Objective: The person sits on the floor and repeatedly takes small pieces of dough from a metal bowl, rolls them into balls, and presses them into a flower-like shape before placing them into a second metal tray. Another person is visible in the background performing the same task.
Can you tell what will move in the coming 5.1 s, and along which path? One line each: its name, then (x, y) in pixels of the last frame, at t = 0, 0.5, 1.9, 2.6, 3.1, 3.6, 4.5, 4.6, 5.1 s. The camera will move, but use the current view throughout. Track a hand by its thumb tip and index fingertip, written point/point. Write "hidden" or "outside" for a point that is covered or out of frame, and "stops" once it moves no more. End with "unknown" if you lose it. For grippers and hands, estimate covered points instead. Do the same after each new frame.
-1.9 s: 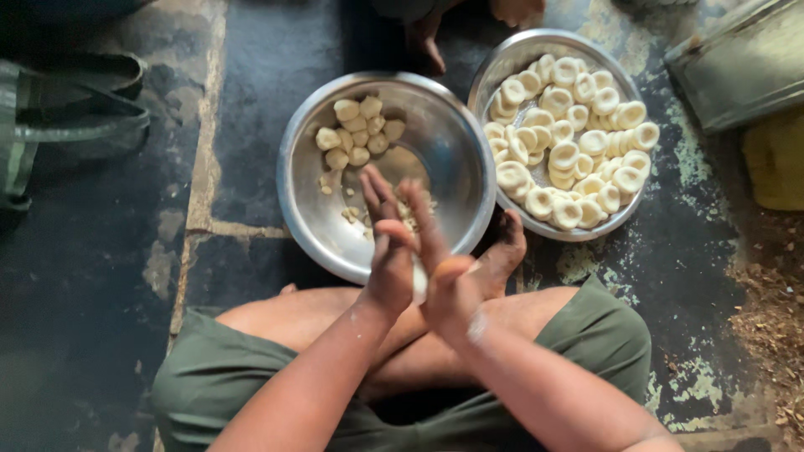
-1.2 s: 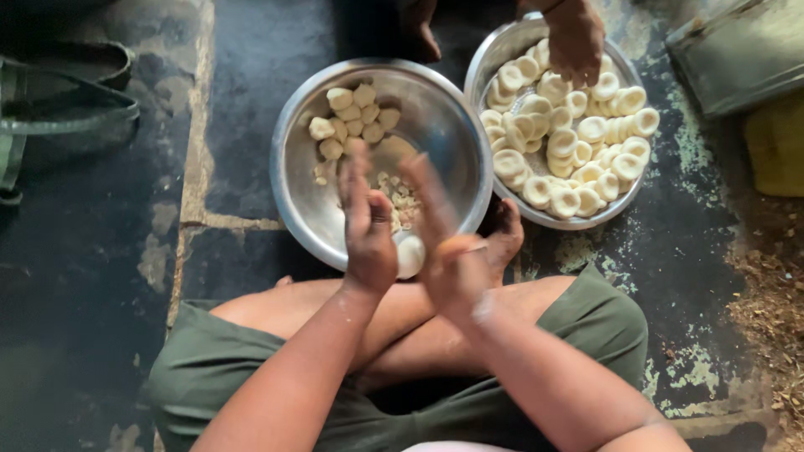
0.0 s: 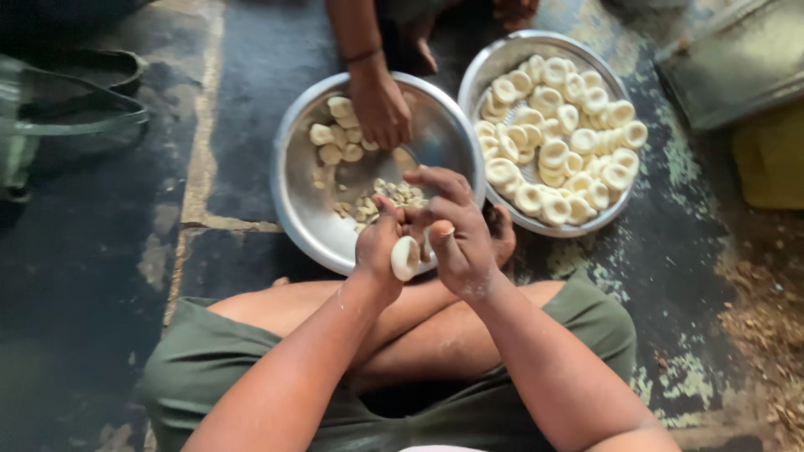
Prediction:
pale dough piece: (404, 257) (410, 280) hidden hidden hidden hidden hidden hidden hidden
pale dough piece: (330, 154) (330, 154) hidden (423, 242) (428, 255) (458, 228) (447, 252) (441, 254) (439, 276)
left hand: (379, 196)/(420, 216) (429, 240)/(429, 231) (192, 138)/(210, 131) (430, 210)/(422, 227) (423, 221)/(419, 254) (412, 230)/(410, 210) (410, 231)/(398, 178) (418, 223)/(399, 178) (398, 222)/(388, 171)
right hand: (431, 229)/(410, 223) (406, 239)/(398, 189) (348, 167)/(343, 154) (419, 254)/(414, 217) (403, 267)/(404, 236) (454, 218)/(445, 200) (454, 234)/(448, 158) (441, 228)/(439, 155) (461, 252)/(431, 173)

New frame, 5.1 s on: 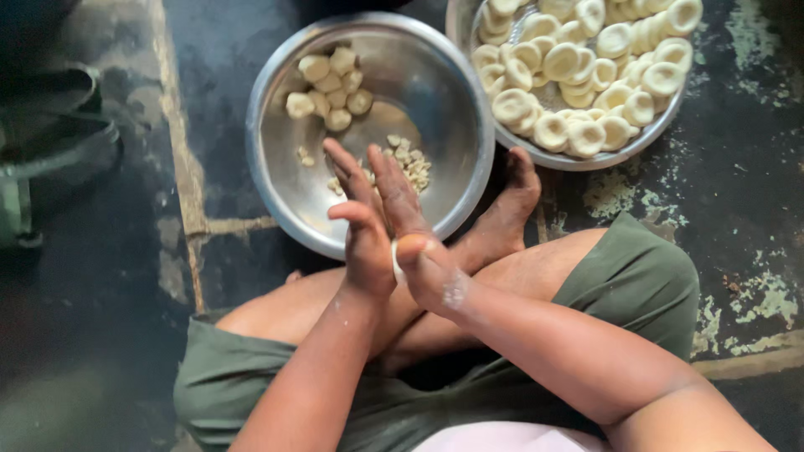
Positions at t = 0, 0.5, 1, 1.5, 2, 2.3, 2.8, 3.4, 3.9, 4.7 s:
pale dough piece: (397, 261) (411, 227) (403, 229) (367, 176) (351, 202) (373, 236) (400, 266) (400, 196) hidden hidden
pale dough piece: (337, 119) (337, 119) (337, 119) (337, 119) (337, 119) (337, 119) (337, 119) (337, 119) (337, 119) (435, 148)
left hand: (350, 206)/(342, 143) (371, 196)/(354, 137) (371, 181)/(361, 131) (320, 175)/(377, 157) (278, 171)/(338, 146) (315, 180)/(382, 165) (376, 208)/(388, 192) (267, 179)/(276, 168) (148, 197)/(204, 173) (354, 180)/(354, 198)
right hand: (418, 230)/(384, 139) (412, 216)/(392, 123) (419, 163)/(386, 107) (390, 198)/(391, 151) (349, 243)/(342, 209) (365, 219)/(359, 207) (371, 221)/(374, 178) (417, 204)/(414, 191) (375, 153)/(379, 138) (397, 195)/(382, 157)

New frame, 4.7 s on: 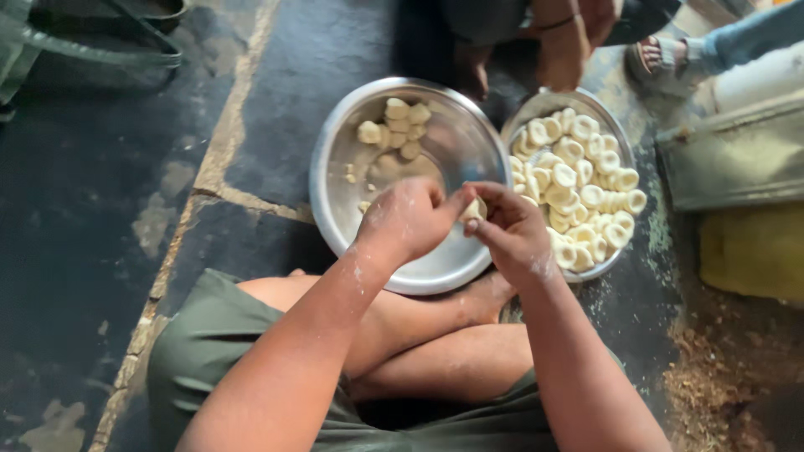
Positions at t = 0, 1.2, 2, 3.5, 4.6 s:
pale dough piece: (472, 208) hidden hidden (427, 267) (426, 226)
left hand: (466, 197)/(440, 213) (421, 190)/(443, 182) (490, 196)/(481, 150) (484, 178)/(496, 166) (430, 190)/(455, 207)
right hand: (471, 226)/(469, 193) (450, 246)/(450, 197) (528, 255)/(478, 192) (516, 240)/(472, 176) (538, 218)/(525, 165)

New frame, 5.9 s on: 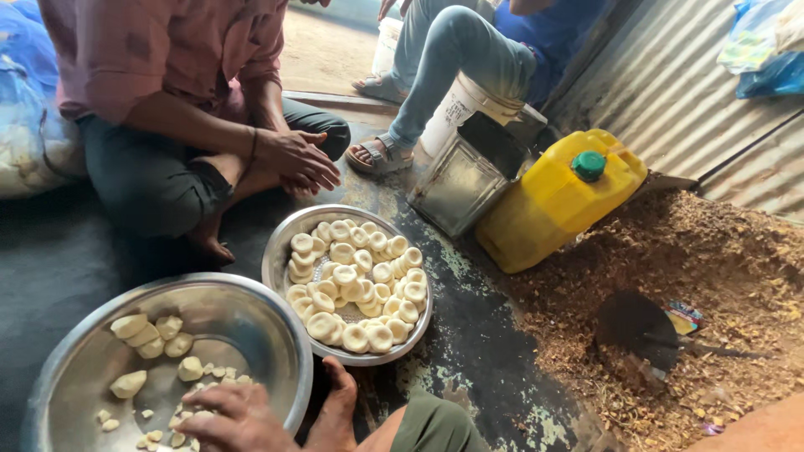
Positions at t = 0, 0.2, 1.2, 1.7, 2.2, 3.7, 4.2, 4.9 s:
pale dough piece: (128, 384) (128, 384) (128, 384) (128, 384) (162, 388) (299, 374) (315, 357) hidden
left hand: (207, 370)/(260, 352) (217, 368)/(261, 353) (115, 391)/(136, 380) outside/(20, 387) (66, 374)/(88, 368) (264, 391)/(270, 398) (256, 387)/(260, 391) (219, 406)/(241, 365)
right hand: (194, 444)/(185, 431) (185, 450)/(181, 433) (299, 345)/(298, 342) (216, 376)/(211, 359) (197, 385)/(197, 373) (279, 392)/(278, 379) (291, 349)/(288, 361) (227, 396)/(228, 340)

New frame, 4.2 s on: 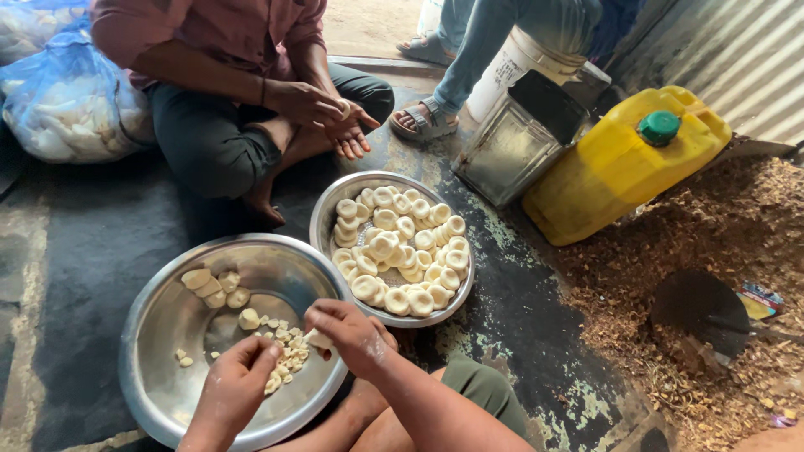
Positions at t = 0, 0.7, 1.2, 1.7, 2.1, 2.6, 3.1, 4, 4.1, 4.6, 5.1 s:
pale dough piece: (319, 338) hidden hidden (244, 427) (244, 425) (269, 404) (270, 400) (225, 379) (227, 374) (251, 428) (266, 403)
left hand: (277, 354)/(282, 359) (237, 372)/(262, 333) (232, 374)/(231, 329) (220, 376)/(216, 331) (228, 378)/(219, 333) (247, 374)/(237, 338) (255, 372)/(242, 329) (177, 357)/(224, 331) (175, 354)/(227, 324) (259, 364)/(299, 339) (257, 363)/(269, 346)
right hand: (308, 322)/(306, 333) (243, 365)/(246, 310) (268, 383)/(265, 306) (276, 395)/(239, 341) (275, 391)/(245, 333) (288, 366)/(266, 313) (287, 352)/(261, 314) (244, 401)/(241, 366) (249, 415)/(247, 374) (243, 397)/(237, 358) (274, 367)/(263, 354)

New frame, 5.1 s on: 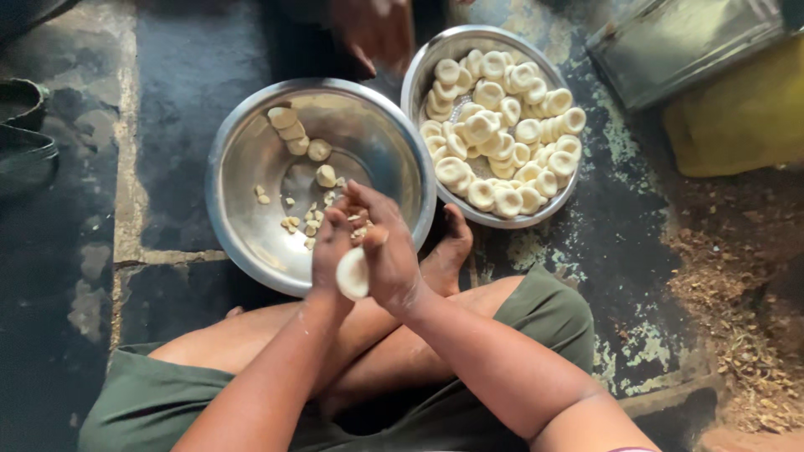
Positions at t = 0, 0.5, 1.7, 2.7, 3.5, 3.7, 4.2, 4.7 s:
pale dough piece: (353, 272) (434, 164) hidden hidden hidden hidden hidden hidden
pale dough piece: (325, 176) (325, 176) (304, 217) (393, 217) (361, 193) (351, 186) (314, 172) (327, 203)
left hand: (338, 215)/(351, 200) (263, 176)/(277, 175) (272, 158)/(292, 160) (322, 193)/(383, 174) (368, 225)/(354, 164) (362, 207)/(358, 172) (364, 223)/(327, 175) (359, 222)/(343, 176)
right hand: (359, 229)/(347, 210) (438, 171)/(433, 176) (387, 205)/(375, 184) (380, 231)/(384, 229) (401, 217)/(382, 157) (434, 184)/(399, 143) (395, 221)/(378, 170) (432, 223)/(382, 187)

